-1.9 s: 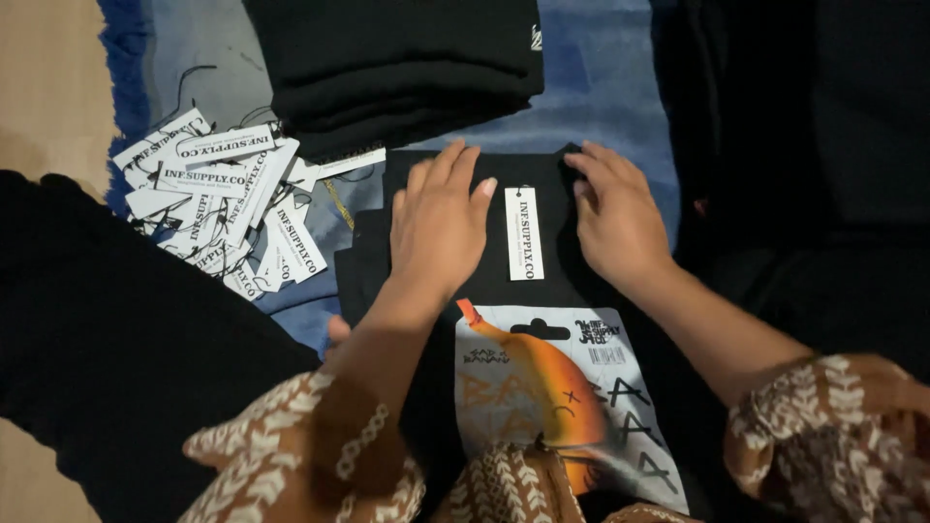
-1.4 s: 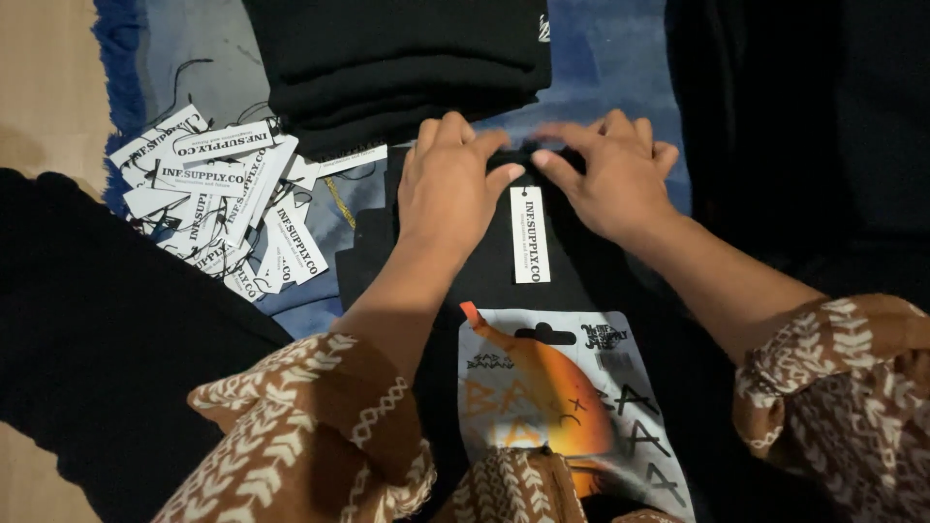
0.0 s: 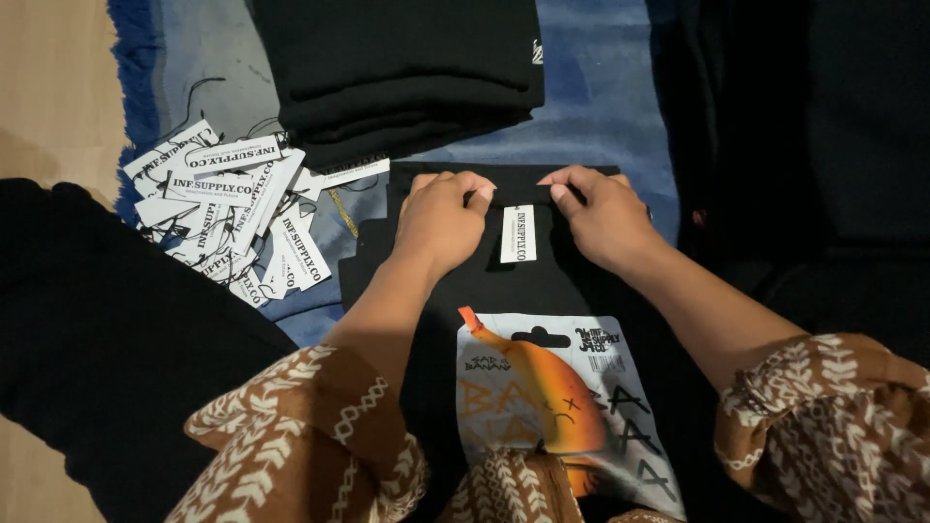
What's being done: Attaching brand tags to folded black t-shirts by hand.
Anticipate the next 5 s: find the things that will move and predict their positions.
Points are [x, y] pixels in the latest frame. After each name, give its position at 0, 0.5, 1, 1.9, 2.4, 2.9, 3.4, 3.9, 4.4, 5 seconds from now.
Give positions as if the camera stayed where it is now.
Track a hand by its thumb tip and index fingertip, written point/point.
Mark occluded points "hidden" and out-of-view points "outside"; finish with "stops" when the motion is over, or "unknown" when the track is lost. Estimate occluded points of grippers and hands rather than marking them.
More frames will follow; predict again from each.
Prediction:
white INF.SUPPLY.CO brand tag: [519, 232] [511, 247] [512, 246] [499, 234] stops
left hand: [484, 194]/[488, 199] [472, 187]/[463, 157] [553, 298]/[512, 230] [513, 242]/[502, 221] stops
right hand: [557, 192]/[544, 190] [580, 191]/[586, 147] [564, 239]/[548, 200] [550, 265]/[510, 228] [551, 269]/[508, 232] [551, 268]/[504, 232] [551, 269]/[512, 241] [506, 262]/[514, 254] [508, 262]/[511, 243] [495, 269]/[505, 265]

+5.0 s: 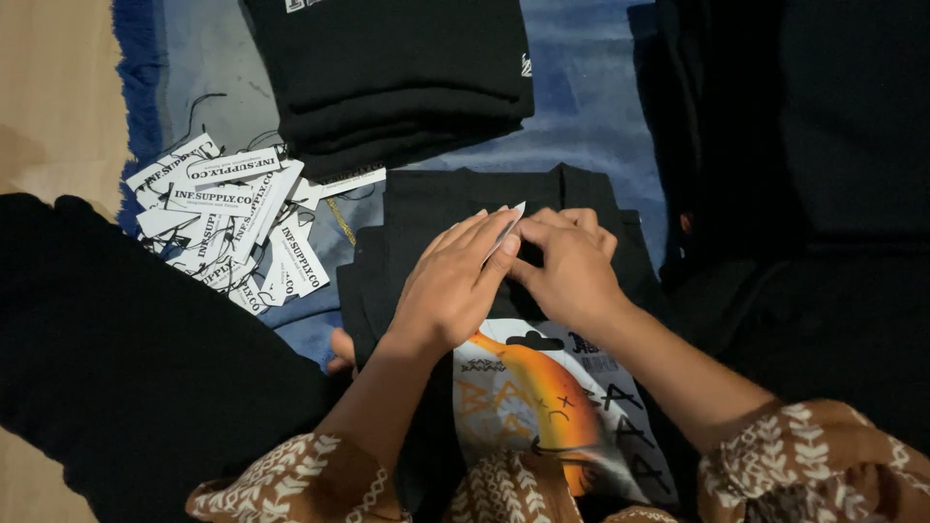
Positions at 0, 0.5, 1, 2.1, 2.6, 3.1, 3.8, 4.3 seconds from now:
folded black t-shirt with banana print: [520, 333] [520, 333] [520, 333] [520, 333] [520, 333] [518, 320] [508, 303] [510, 302]
left hand: [519, 241]/[512, 215] [522, 244]/[515, 218] [515, 238]/[515, 220] [455, 223]/[419, 200] [418, 233]/[390, 197] [418, 212]/[376, 213] [382, 200]/[362, 201] [408, 227]/[364, 178]
right hand: [502, 262]/[513, 257] [515, 249]/[530, 246] [542, 237]/[564, 195] [543, 225]/[553, 191] [579, 217]/[597, 202] [595, 211]/[626, 213] [586, 190]/[608, 169] [585, 205]/[614, 169]

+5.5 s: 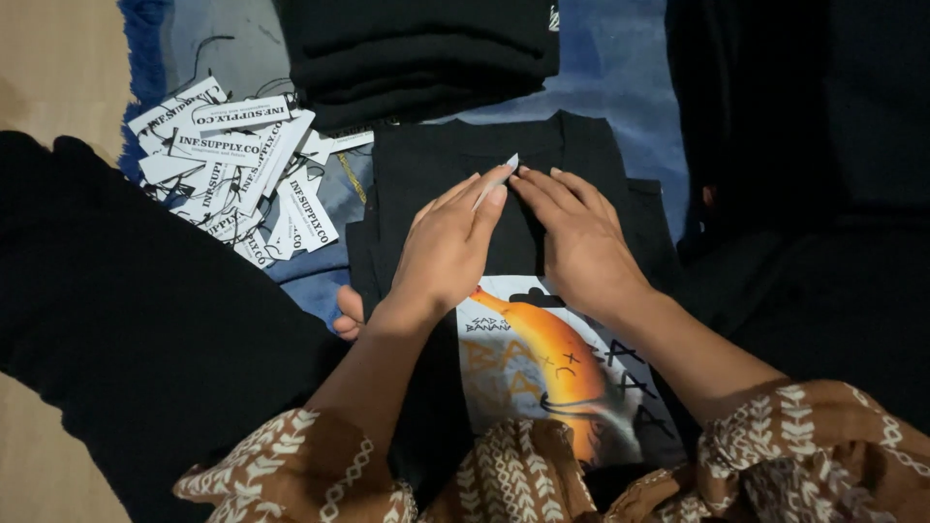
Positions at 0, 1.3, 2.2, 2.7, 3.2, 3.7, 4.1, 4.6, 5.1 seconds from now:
white INF.SUPPLY.CO brand tag: [496, 182] [513, 173] [514, 170] [512, 178] [509, 182] [519, 171] stops
left hand: [501, 184]/[505, 169] [510, 189]/[510, 172] [510, 189]/[513, 173] [521, 190]/[513, 175] [522, 192]/[512, 173] [509, 179]/[512, 175] [504, 177]/[511, 174] stops
right hand: [561, 228]/[517, 181] [506, 203]/[517, 204] [510, 212]/[515, 195] [512, 212]/[519, 193] [520, 213]/[526, 180] [530, 206]/[537, 178] [517, 221]/[533, 180] [511, 212]/[526, 201] [517, 199]/[522, 201]

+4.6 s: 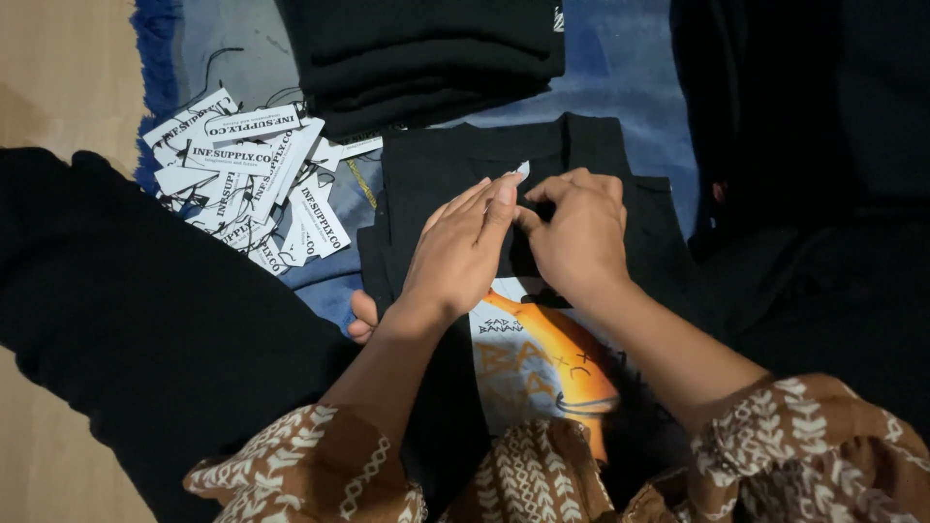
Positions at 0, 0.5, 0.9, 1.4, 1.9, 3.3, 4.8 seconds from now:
white INF.SUPPLY.CO brand tag: [520, 174] [521, 175] [522, 176] [522, 176] [526, 184] [521, 209] [516, 203]
left hand: [508, 181]/[515, 177] [507, 179]/[518, 182] [511, 184]/[518, 179] [508, 179]/[515, 177] [527, 196]/[520, 188] [460, 200]/[442, 171] [405, 194]/[357, 157]
right hand: [518, 216]/[533, 206] [523, 204]/[529, 205] [508, 220]/[517, 213] [509, 208]/[510, 204] [538, 211]/[556, 183] [552, 195]/[561, 159] [601, 191]/[618, 173]

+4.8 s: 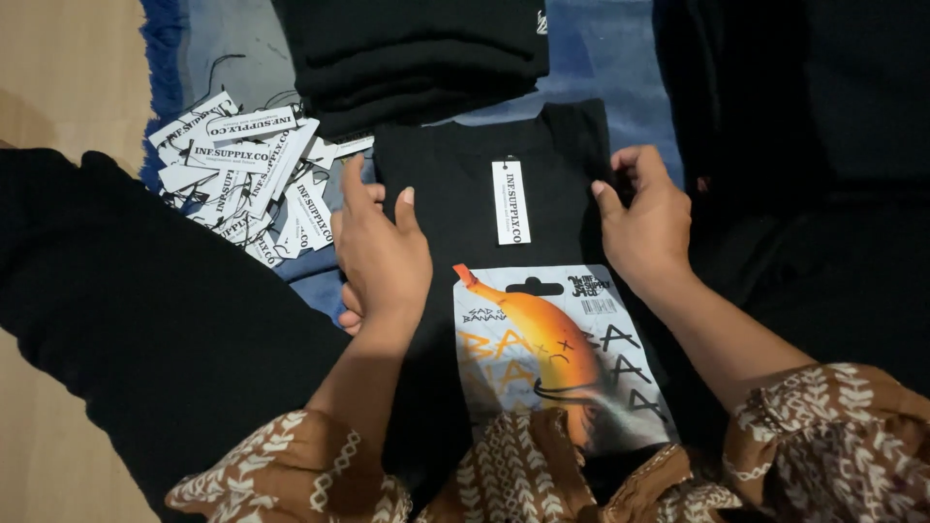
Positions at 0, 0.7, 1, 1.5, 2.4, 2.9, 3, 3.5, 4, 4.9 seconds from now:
white INF.SUPPLY.CO brand tag: [511, 202] [514, 193] [512, 196] [523, 190] [517, 201] [513, 201] [512, 202] [509, 174] stops
left hand: [403, 195]/[355, 160] [411, 174]/[387, 178] [410, 188]/[380, 189] [413, 179]/[398, 161] [421, 208]/[381, 153] [547, 249]/[513, 189] [548, 252]/[512, 189] [506, 194]/[504, 177] [510, 200]/[508, 181] [490, 182]/[505, 183]
right hand: [596, 188]/[612, 170] [606, 164]/[612, 159] [608, 179]/[631, 182] [637, 171]/[647, 181] [608, 203]/[642, 178] [538, 225]/[535, 177] [540, 223]/[536, 178] [550, 233]/[525, 177] [555, 239]/[525, 193] [563, 231]/[529, 178]

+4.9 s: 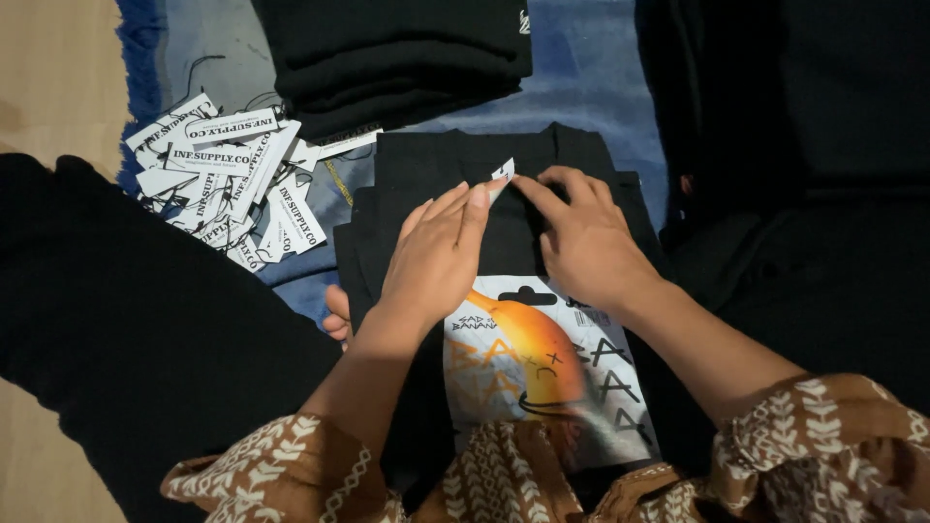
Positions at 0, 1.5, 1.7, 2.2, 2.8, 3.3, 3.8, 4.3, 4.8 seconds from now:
white INF.SUPPLY.CO brand tag: [501, 176] [507, 203] stops
left hand: [482, 185]/[496, 185] [506, 207]/[495, 153] [456, 203]/[419, 176] [415, 213]/[388, 165] [408, 205]/[386, 155] [406, 199]/[381, 161] [404, 211]/[376, 166] [426, 215]/[375, 167] [414, 213]/[380, 159]
right hand: [554, 234]/[520, 181] [539, 204]/[566, 165] [556, 203]/[567, 166] [582, 213]/[605, 169] [592, 199]/[626, 187] [606, 180]/[618, 193] [606, 187]/[626, 199] [580, 197]/[626, 198] [618, 189]/[625, 197]

